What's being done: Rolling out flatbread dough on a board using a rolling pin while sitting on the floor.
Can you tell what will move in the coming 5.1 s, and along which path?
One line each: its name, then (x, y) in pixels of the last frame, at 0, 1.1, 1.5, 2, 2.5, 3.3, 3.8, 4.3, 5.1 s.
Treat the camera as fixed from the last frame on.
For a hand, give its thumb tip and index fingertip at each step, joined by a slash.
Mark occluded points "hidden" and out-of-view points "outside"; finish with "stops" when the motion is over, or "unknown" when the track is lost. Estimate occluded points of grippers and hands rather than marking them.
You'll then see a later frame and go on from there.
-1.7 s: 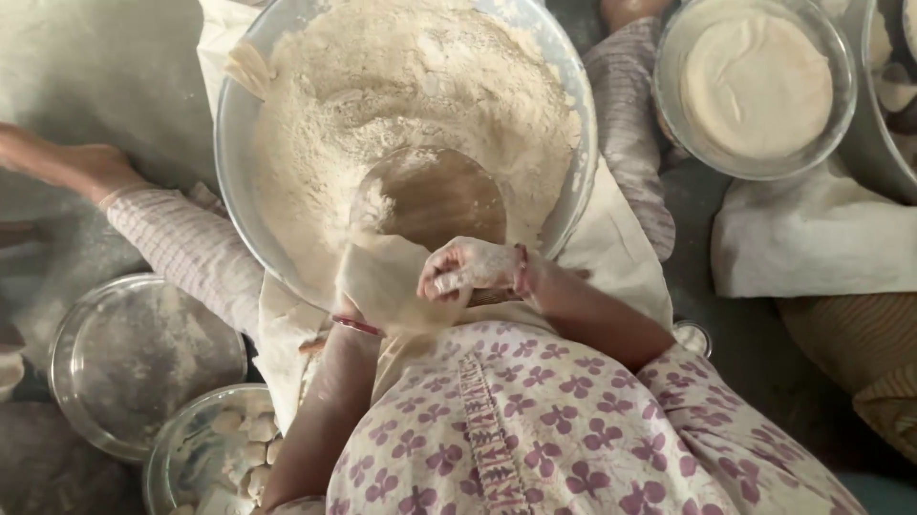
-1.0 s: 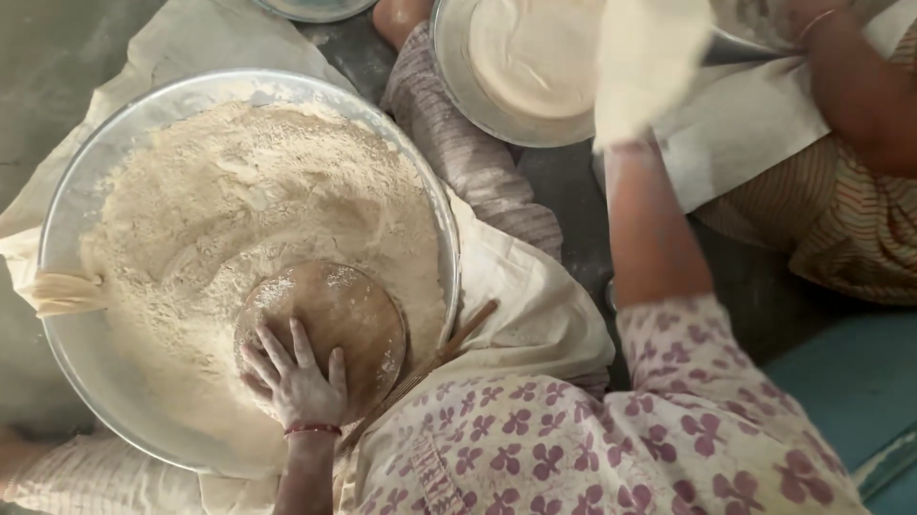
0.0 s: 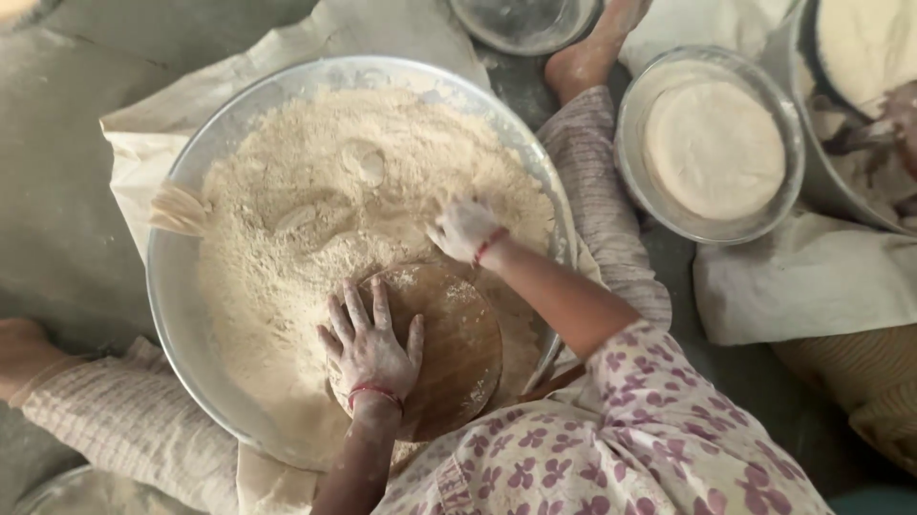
ridged wooden rolling pin: (545, 386) (545, 386) (449, 400) (419, 352) (407, 367) (390, 330) (396, 332) (391, 315) (426, 398)
piece of flatbread dough: hidden hidden hidden (406, 306) (399, 323) (395, 319) (387, 314) (388, 308) (378, 353)
left hand: (417, 319)/(373, 278) (361, 468)/(348, 452) (394, 436)/(379, 405) (373, 372)/(356, 355) (359, 403)/(330, 357) (337, 346)/(292, 308) (352, 366)/(313, 320) (346, 339)/(294, 300) (389, 439)/(379, 412)
right hand: (430, 234)/(448, 238) (442, 239)/(440, 249) (342, 340)/(313, 293) (434, 281)/(407, 260) (476, 294)/(480, 277) (468, 236)/(478, 239) (466, 252)/(476, 250) (463, 239)/(477, 239) (381, 357)/(342, 315)

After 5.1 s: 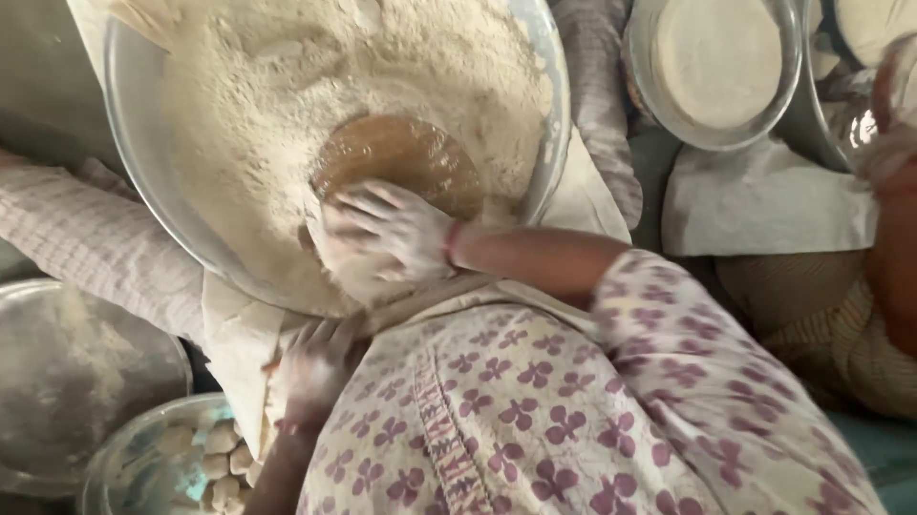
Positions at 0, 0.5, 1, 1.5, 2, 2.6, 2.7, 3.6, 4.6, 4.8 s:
ridged wooden rolling pin: (415, 303) (355, 165) (411, 290) (401, 230) (394, 277) (477, 275) stops
piece of flatbread dough: (365, 250) (375, 217) (385, 218) (401, 210) (384, 204) (361, 267) (367, 253) (737, 23) (738, 72) (738, 72)
left hand: (368, 338)/(361, 309) (256, 135)/(176, 77) (354, 329)/(352, 298) (326, 239)/(275, 179) (315, 287)/(279, 240) (455, 282)/(437, 277) (463, 267)/(441, 255) (393, 196)/(365, 139) (428, 177)/(390, 117) (425, 178)/(387, 119)
right hand: (367, 255)/(331, 201) (441, 66)/(460, 9) (400, 254)/(367, 205) (480, 153)/(497, 92) (485, 230)/(488, 187) (405, 275)/(391, 270) (413, 242)/(402, 247) (705, 11)/outside (416, 52)/(405, 34) (475, 55)/(474, 49)

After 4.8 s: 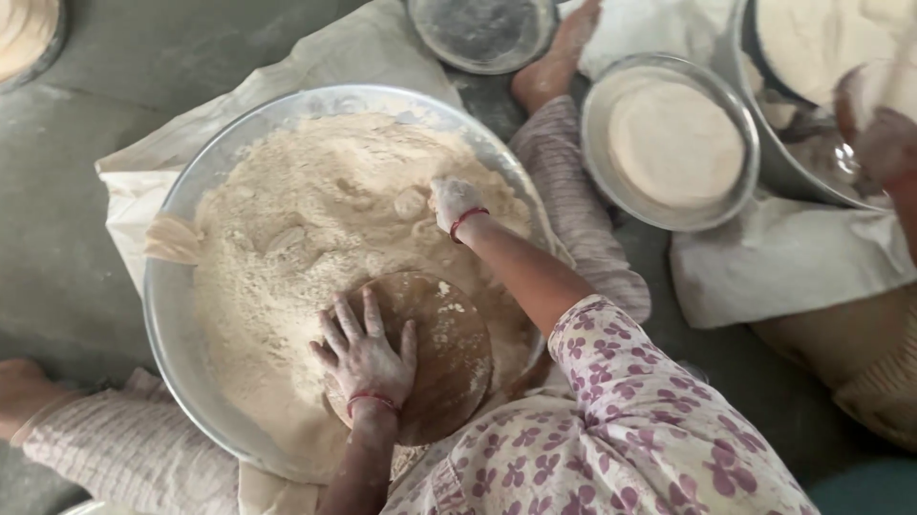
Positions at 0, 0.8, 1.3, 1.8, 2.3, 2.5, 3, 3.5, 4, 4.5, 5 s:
ridged wooden rolling pin: (482, 400) (482, 400) (482, 400) (449, 428) (427, 441) (417, 398) (368, 361) (400, 380) (401, 402) (407, 424) (400, 396)
piece of flatbread dough: hidden hidden hidden (445, 271) (379, 339) (350, 369) (349, 360) (365, 360) (366, 374) (368, 388) (352, 368)
left hand: (412, 325)/(368, 288) (403, 326)/(359, 295) (408, 374)/(377, 338) (398, 489)/(376, 472) (395, 488)/(374, 467) (391, 430)/(375, 418) (320, 400)/(269, 362) (367, 452)/(314, 399) (375, 462)/(332, 415) (360, 468)/(323, 421) (370, 441)/(315, 404)
right hand: (435, 198)/(434, 193) (486, 279)/(478, 256) (476, 293)/(474, 284) (438, 271)/(429, 255) (378, 379)/(335, 345) (352, 366)/(326, 333) (427, 278)/(442, 269) (459, 293)/(475, 300) (457, 302)/(470, 304) (474, 321)/(481, 316) (480, 299)/(488, 289)

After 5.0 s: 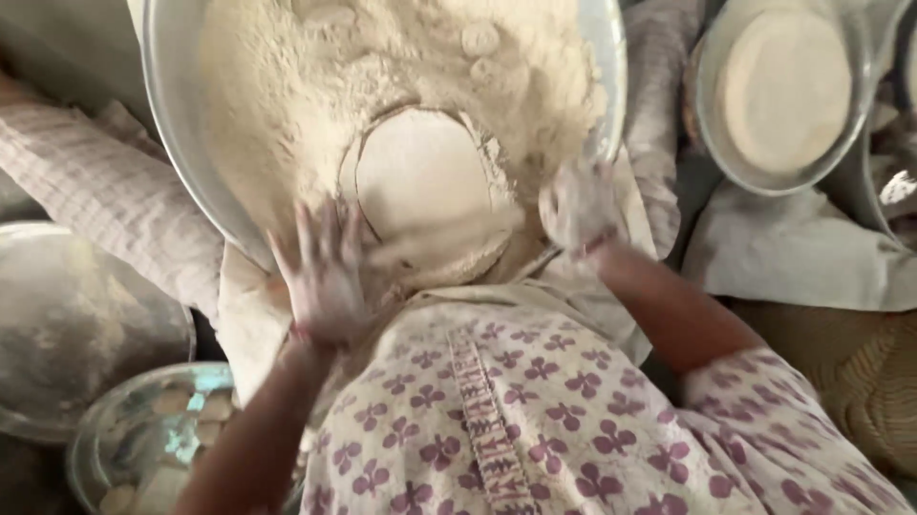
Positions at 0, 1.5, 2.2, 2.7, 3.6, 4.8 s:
ridged wooden rolling pin: (441, 239) (428, 266) (409, 211) (419, 266) (424, 342) (424, 342)
piece of flatbread dough: (423, 182) (422, 209) (425, 208) (420, 204) (539, 220) (818, 156)
left hand: (396, 266)/(354, 204) (374, 274)/(339, 216) (332, 208)/(288, 145) (340, 268)/(310, 216) (539, 296)/(566, 249) (484, 194)/(453, 130)
right hand: (547, 191)/(557, 186) (516, 222)/(525, 170) (518, 152)/(539, 98) (519, 238)/(528, 204) (586, 200)/(569, 197) (465, 84)/(475, 51)

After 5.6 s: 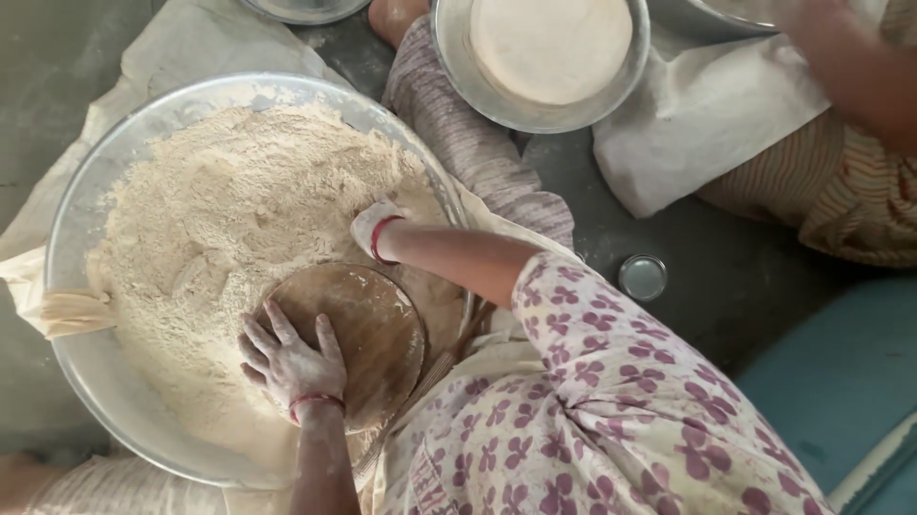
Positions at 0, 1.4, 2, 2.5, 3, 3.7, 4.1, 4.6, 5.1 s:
ridged wooden rolling pin: (430, 379) (424, 408) (346, 346) (352, 361) (375, 365) (303, 331) (399, 378) (403, 426) (322, 374)
piece of flatbread dough: hidden hidden (380, 311) (367, 318) (380, 324) (369, 313) (362, 315) (422, 295) (366, 329)
left hand: (325, 317)/(266, 303) (404, 466)/(379, 450) (275, 401)/(230, 384) (295, 422)/(243, 401) (323, 432)/(264, 406) (206, 386)/(133, 384) (362, 441)/(312, 424) (382, 488)/(358, 473) (264, 432)/(202, 415)
right hand: (369, 235)/(370, 234) (334, 387)/(287, 352) (374, 259)/(380, 239) (379, 267)/(388, 256) (398, 274)/(408, 263) (344, 239)/(355, 227) (409, 283)/(412, 267) (347, 347)/(298, 327) (347, 273)/(319, 229)

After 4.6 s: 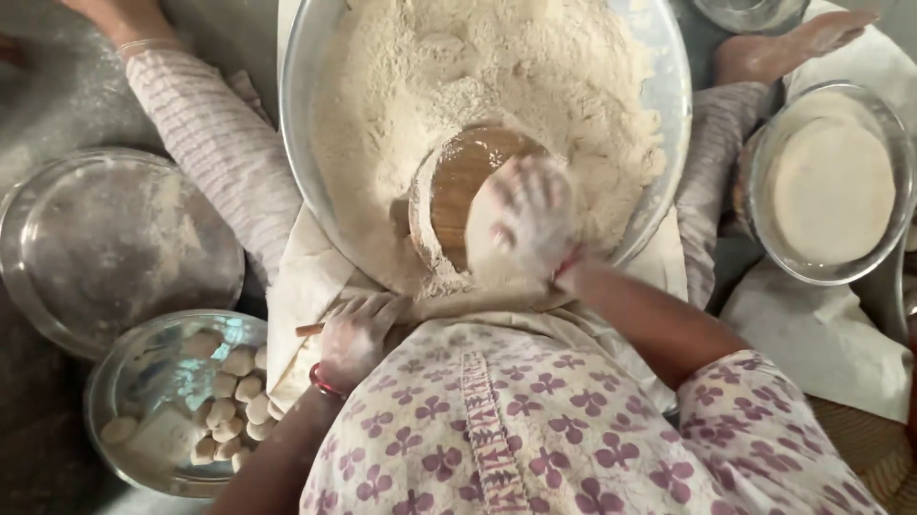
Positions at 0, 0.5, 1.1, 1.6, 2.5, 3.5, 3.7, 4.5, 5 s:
ridged wooden rolling pin: (466, 303) (460, 196) (457, 264) (471, 215) (457, 191) (582, 314) stops
piece of flatbread dough: (513, 236) (459, 205) (452, 200) (466, 201) (465, 210) (465, 186) (468, 196) (881, 279) (851, 205)
left hand: (414, 322)/(410, 294) (402, 192)/(372, 126) (394, 285)/(395, 252) (407, 207)/(380, 136) (374, 110)/(343, 54) (417, 225)/(450, 232) (439, 231)/(467, 238) (496, 216)/(484, 156) (509, 200)/(496, 134)
right hand: (481, 209)/(479, 157) (555, 168)/(583, 119) (474, 234)/(467, 177) (555, 186)/(588, 140) (544, 168)/(580, 124) (518, 160)/(541, 126) (490, 190)/(484, 181) (805, 163)/(820, 141) (629, 221)/(648, 206)

